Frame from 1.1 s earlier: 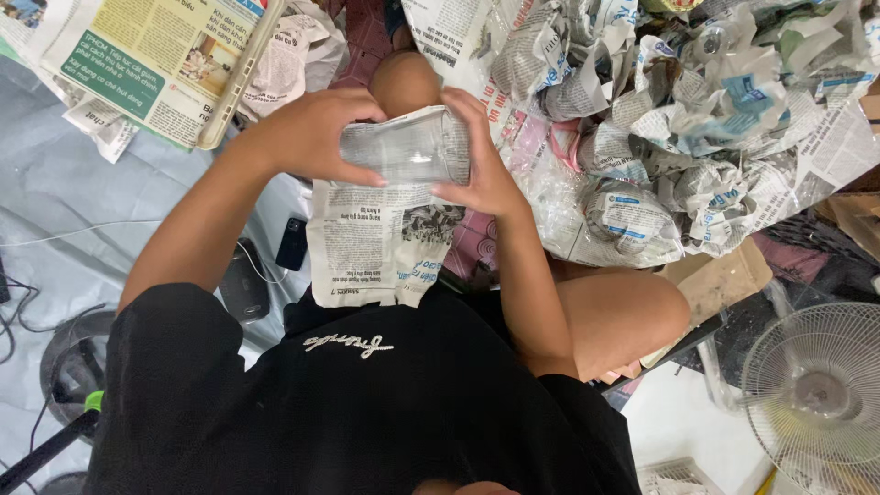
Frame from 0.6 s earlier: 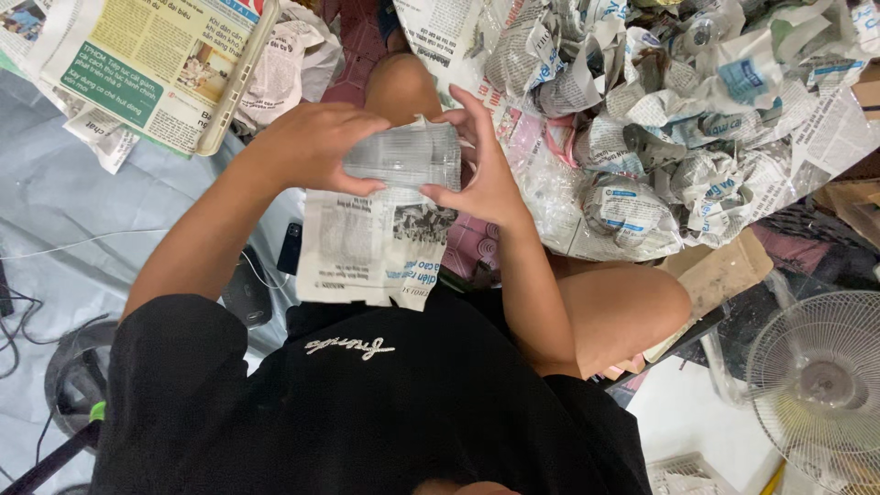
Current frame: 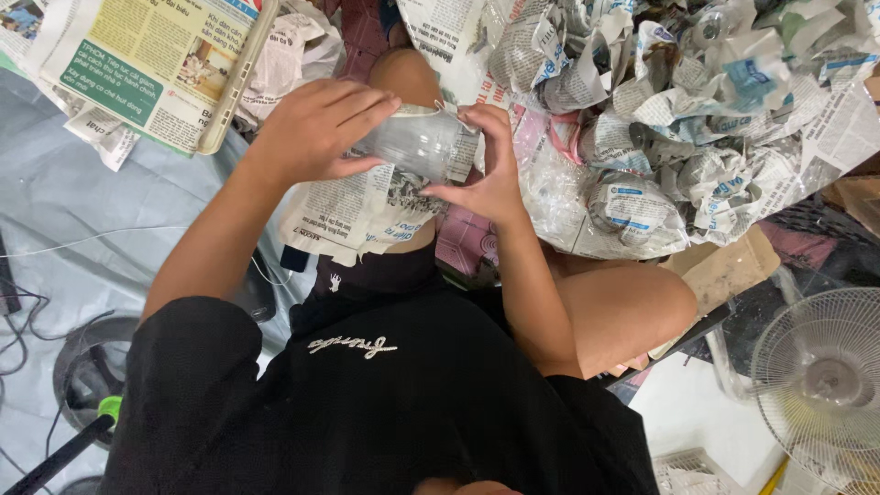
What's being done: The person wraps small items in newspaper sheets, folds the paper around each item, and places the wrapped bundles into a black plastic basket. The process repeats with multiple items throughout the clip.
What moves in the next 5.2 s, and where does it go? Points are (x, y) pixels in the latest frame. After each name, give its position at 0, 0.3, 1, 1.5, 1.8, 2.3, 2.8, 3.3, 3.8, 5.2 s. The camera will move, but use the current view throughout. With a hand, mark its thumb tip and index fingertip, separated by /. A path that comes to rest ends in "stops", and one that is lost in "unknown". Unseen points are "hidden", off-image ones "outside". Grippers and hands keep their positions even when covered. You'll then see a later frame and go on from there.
clear drinking glass: (410, 144) (418, 161) hidden hidden hidden hidden hidden hidden hidden hidden
newspaper sheet with blue headline and photos: (364, 206) (366, 203) (371, 192) (377, 179) (378, 184) (372, 222) (373, 231) (354, 229) (362, 186) hidden
left hand: (380, 161)/(394, 102) (372, 165)/(388, 126) (357, 192)/(365, 170) (356, 184)/(373, 124) (366, 196)/(373, 149) (350, 244)/(362, 206) (341, 254)/(348, 199) (337, 249)/(328, 194) (332, 202)/(318, 159) unknown
right hand: (422, 191)/(469, 111) (497, 124)/(482, 106) (405, 206)/(415, 148) (412, 206)/(385, 140) (401, 218)/(395, 160) (423, 256)/(390, 217) (404, 268)/(399, 229) (406, 245)/(416, 221) (433, 198)/(420, 193) (547, 161)/(560, 128)

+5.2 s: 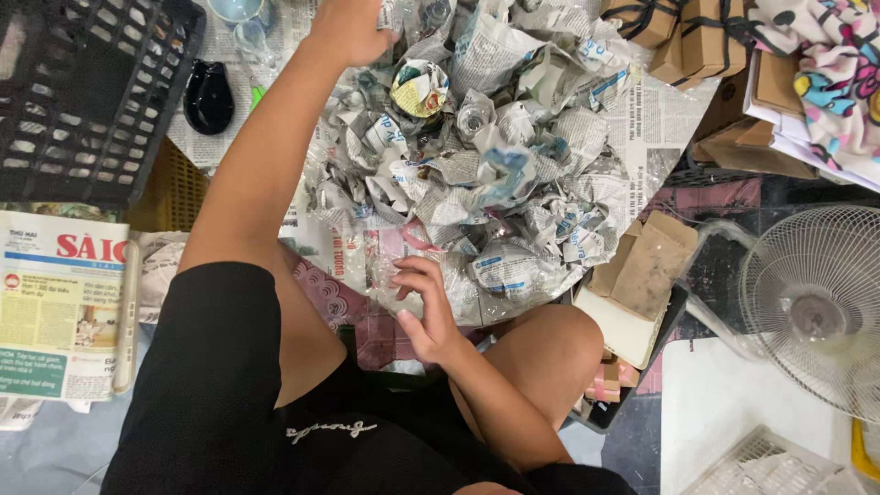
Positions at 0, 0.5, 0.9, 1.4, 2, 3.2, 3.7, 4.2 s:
small crumpled newspaper bundle: hidden hidden hidden hidden outside (406, 301) (432, 322) (415, 317)
right hand: (399, 310)/(398, 277) (386, 314)/(380, 286) (319, 359)/(301, 327) (265, 358)/(246, 323) (288, 361)/(273, 328) (465, 310)/(466, 303) (432, 362)/(450, 304) (423, 327)/(428, 324)

